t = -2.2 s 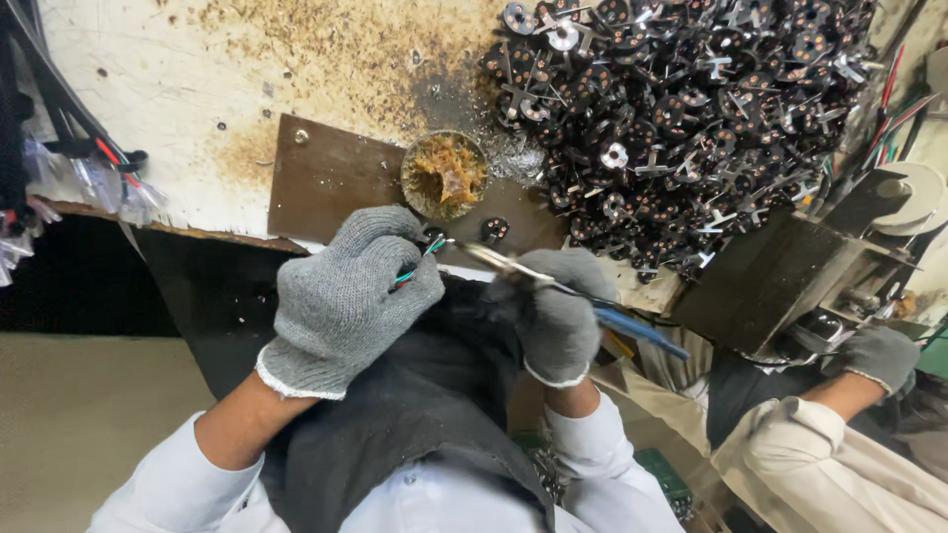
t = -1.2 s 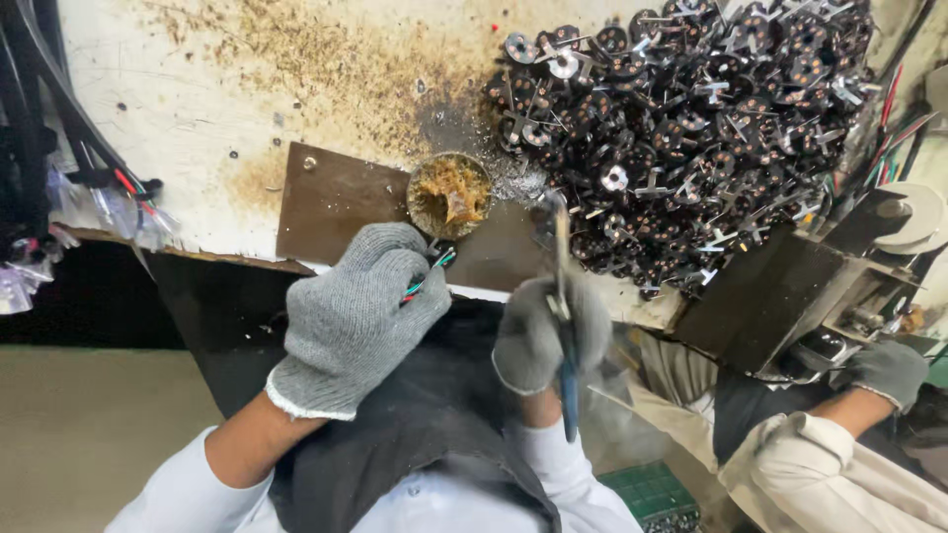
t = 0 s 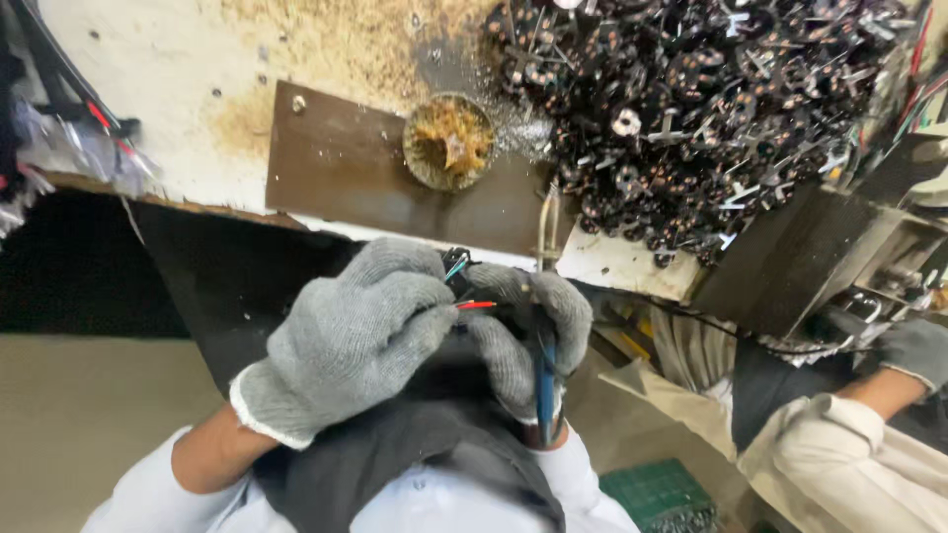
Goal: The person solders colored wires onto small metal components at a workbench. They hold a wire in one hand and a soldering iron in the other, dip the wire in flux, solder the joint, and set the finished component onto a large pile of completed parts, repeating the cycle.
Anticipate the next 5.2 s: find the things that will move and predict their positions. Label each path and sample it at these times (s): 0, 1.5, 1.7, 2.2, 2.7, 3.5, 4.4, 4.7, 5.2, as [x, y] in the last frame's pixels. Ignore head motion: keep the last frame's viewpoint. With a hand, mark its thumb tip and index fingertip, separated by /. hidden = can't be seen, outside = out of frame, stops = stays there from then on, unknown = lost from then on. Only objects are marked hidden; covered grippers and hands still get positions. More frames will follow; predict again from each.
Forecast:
blue-handled soldering iron: [545, 303] [518, 290] [514, 287] [487, 282] [488, 275] [495, 278] [524, 340] [529, 340] [540, 322]
black cable with red and green wires: [444, 293] [440, 269] [432, 211] [415, 215] [422, 211] [416, 244] [430, 241] [430, 244] [424, 257]
small round black component: [458, 262] [472, 269] [470, 255] [452, 247] [452, 244] [438, 229] stops
left hand: [441, 317]/[434, 299] [442, 272]/[429, 261] [444, 212]/[425, 214] [407, 212]/[398, 203] [426, 208]/[415, 205] [427, 256]/[414, 243] [435, 258]/[418, 252] stops
right hand: [493, 328]/[557, 289] [437, 270]/[474, 242] [442, 262]/[493, 242] [422, 267]/[470, 251] [418, 260]/[465, 243] [450, 254]/[462, 243] [499, 321]/[505, 294] [487, 325]/[498, 293] [498, 323]/[498, 300]

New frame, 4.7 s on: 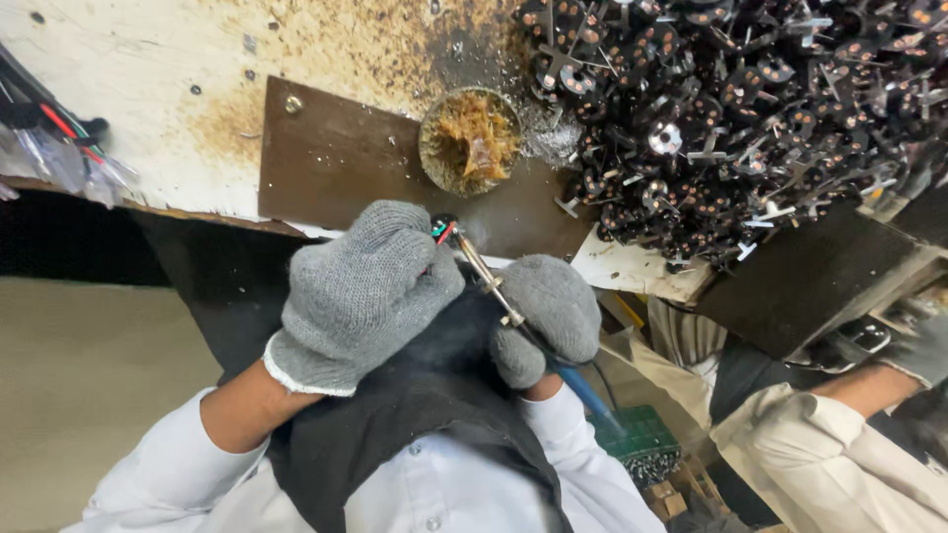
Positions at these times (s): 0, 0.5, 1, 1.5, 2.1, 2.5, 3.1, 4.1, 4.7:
blue-handled soldering iron: [530, 332] [544, 315] [555, 322] [523, 337] [530, 327] [526, 327] [635, 280] [600, 277] [563, 263]
black cable with red and green wires: [437, 243] [429, 254] [432, 259] [434, 263] [432, 258] [431, 257] [432, 252] [363, 236] [356, 239]
small round black component: [443, 227] [443, 224] [444, 227] [445, 231] [444, 227] [444, 224] [448, 219] [385, 200] [381, 204]
small round black component: hidden hidden hidden hidden hidden hidden hidden [571, 198] [547, 206]
left hand: [444, 255]/[426, 259] [446, 259]/[428, 252] [455, 258]/[430, 246] [457, 277]/[431, 250] [452, 259]/[431, 238] [444, 254]/[426, 236] [448, 226]/[425, 227] [389, 224]/[359, 225] [386, 227]/[356, 230]
right hand: [490, 315]/[503, 279] [501, 315]/[502, 288] [512, 312]/[522, 286] [500, 305]/[504, 291] [496, 312]/[503, 281] [494, 291]/[496, 274] [614, 278]/[581, 235] [570, 226]/[612, 218] [547, 203]/[565, 189]

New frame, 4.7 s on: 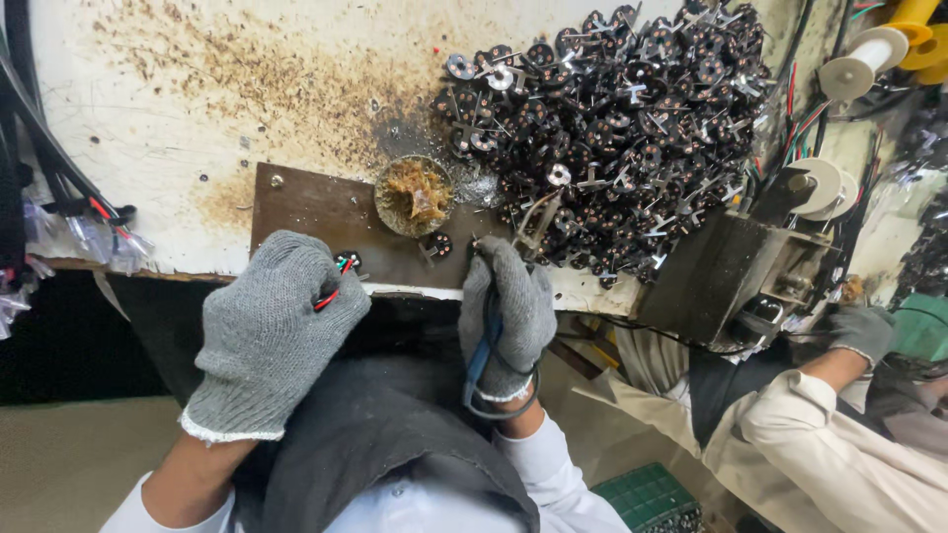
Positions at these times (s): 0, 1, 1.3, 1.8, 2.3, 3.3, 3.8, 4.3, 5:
blue-handled soldering iron: [504, 289] [540, 302] [480, 281] [466, 312] [491, 302] [495, 304] [516, 297] [537, 323] [519, 343]
black cable with red and green wires: [329, 293] [331, 291] [336, 291] [307, 315] hidden hidden hidden hidden hidden
black cable with red and green wires: hidden hidden hidden hidden hidden hidden [252, 184] [403, 322] [391, 333]
small round black component: [483, 246] [472, 245] [461, 250] [447, 257] [454, 242] stops
left hand: [354, 281]/[329, 285] [354, 270]/[330, 279] [355, 278]/[330, 286] [290, 330]/[286, 302] outside [47, 128]/outside [243, 241]/[266, 229] [400, 341]/[397, 322] [399, 315]/[403, 308]
right hand: [483, 244]/[493, 229] [506, 260]/[536, 247] [464, 264]/[464, 246] [439, 292]/[453, 259] [472, 282]/[482, 254] [464, 280]/[468, 257] [489, 293]/[512, 264] [498, 342]/[541, 287] [450, 349]/[517, 294]

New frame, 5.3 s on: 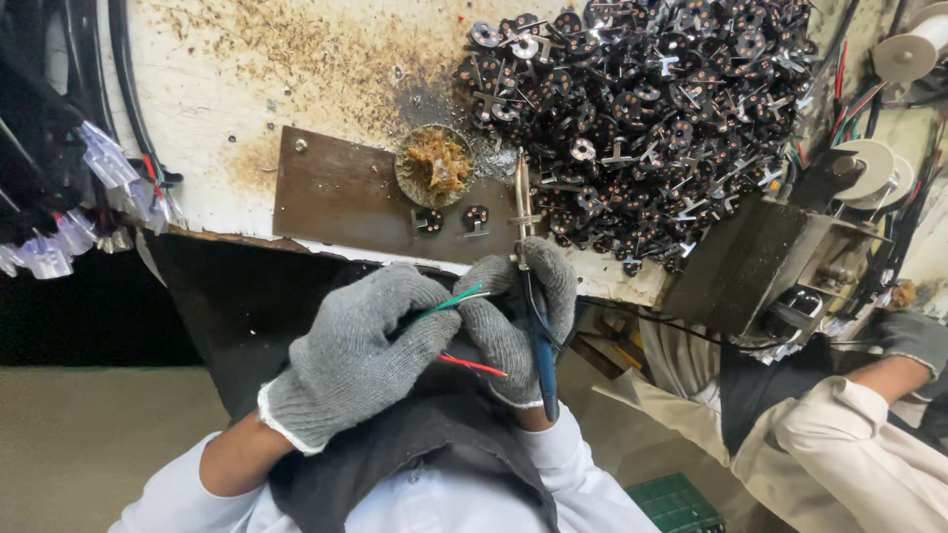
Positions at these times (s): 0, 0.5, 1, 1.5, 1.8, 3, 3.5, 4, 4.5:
blue-handled soldering iron: [533, 289] [529, 281] [558, 272] [504, 283] [471, 280] [507, 338] [500, 332] [526, 331] [499, 344]
black cable with red and green wires: [422, 323] [403, 322] [415, 298] [363, 222] [349, 259] [396, 282] stops
left hand: [449, 321]/[445, 304] [445, 315]/[439, 281] [423, 303]/[417, 288] [397, 195]/[382, 192] [368, 242]/[359, 236] [420, 277]/[406, 259] [416, 272]/[401, 260] [418, 269]/[404, 260] [424, 280]/[408, 262]
right hand: [466, 303]/[531, 245] [464, 308]/[519, 243] [490, 273]/[555, 231] [455, 254]/[459, 245] [444, 265]/[452, 254] [479, 319]/[481, 299] [490, 329]/[490, 300] [489, 325]/[495, 304] [483, 328]/[483, 311]

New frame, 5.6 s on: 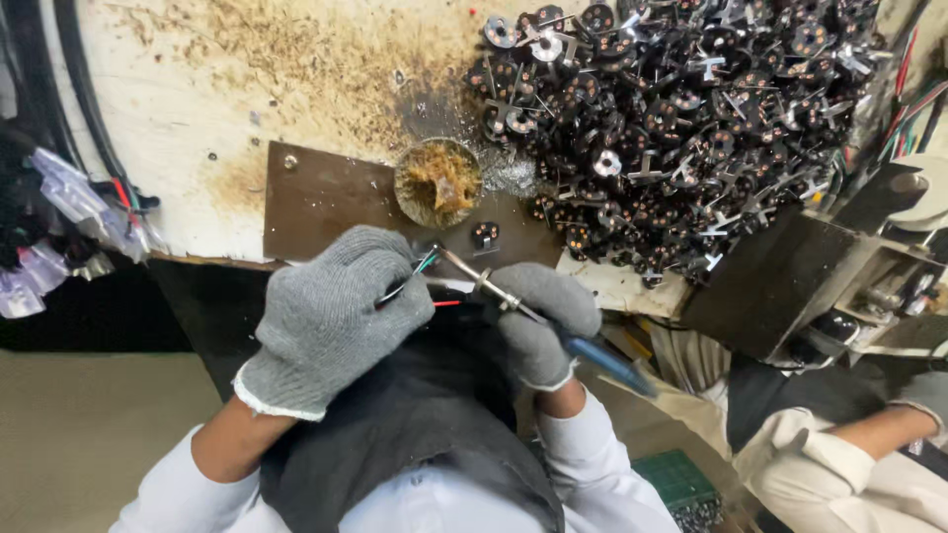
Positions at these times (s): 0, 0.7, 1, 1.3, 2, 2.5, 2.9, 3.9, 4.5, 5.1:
blue-handled soldering iron: [541, 318] [525, 292] [608, 330] [561, 306] [568, 323] [525, 294] [551, 303] [487, 295] [545, 328] [540, 340]
black cable with red and green wires: [400, 287] [399, 287] [402, 285] [400, 289] [426, 328] [444, 316] [405, 233] [393, 280] [400, 291] [408, 299]
small round black component: [430, 253] [430, 258] [433, 255] [434, 257] [442, 292] [444, 283] [440, 274] [430, 252] [430, 258] [431, 260]
small round black component: [486, 234] [482, 233] [515, 219] stops
left hand: [422, 288]/[405, 278] [436, 275]/[414, 272] [426, 286]/[401, 279] [423, 289]/[405, 274] [435, 356]/[434, 334] [439, 348]/[438, 331] [427, 237]/[398, 242] [422, 277]/[407, 265] [428, 282]/[407, 276] [431, 286]/[411, 283]
right hand: [486, 316]/[485, 301] [498, 267]/[510, 240] [537, 277]/[534, 254] [489, 279]/[473, 263] [503, 307]/[507, 299] [474, 313]/[521, 291] [500, 273]/[489, 274] [437, 277]/[460, 270] [499, 319]/[494, 303] [498, 330]/[505, 308]

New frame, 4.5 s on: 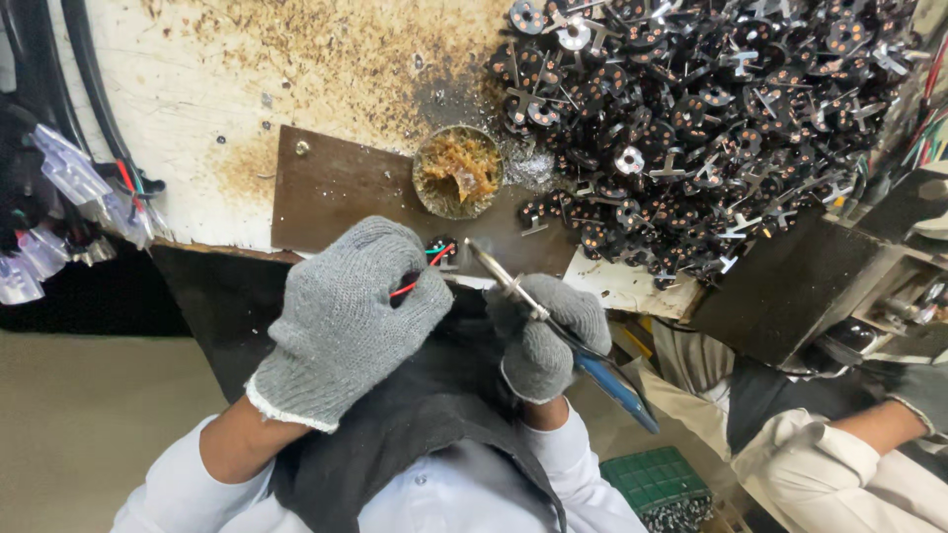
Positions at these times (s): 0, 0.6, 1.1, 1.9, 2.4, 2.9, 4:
blue-handled soldering iron: [555, 326] [549, 337] [551, 325] [561, 329] [511, 352] [549, 334] [567, 306]
left hand: [438, 275]/[417, 269] [441, 280]/[421, 277] [450, 282]/[423, 274] [451, 283]/[424, 273] [447, 285]/[418, 278] [444, 271]/[420, 270] [453, 254]/[430, 252]
right hand: [509, 315]/[503, 298] [507, 326]/[513, 303] [507, 318]/[505, 311] [533, 322]/[524, 299] [497, 342]/[503, 314] [505, 333]/[507, 306] [557, 269]/[535, 257]

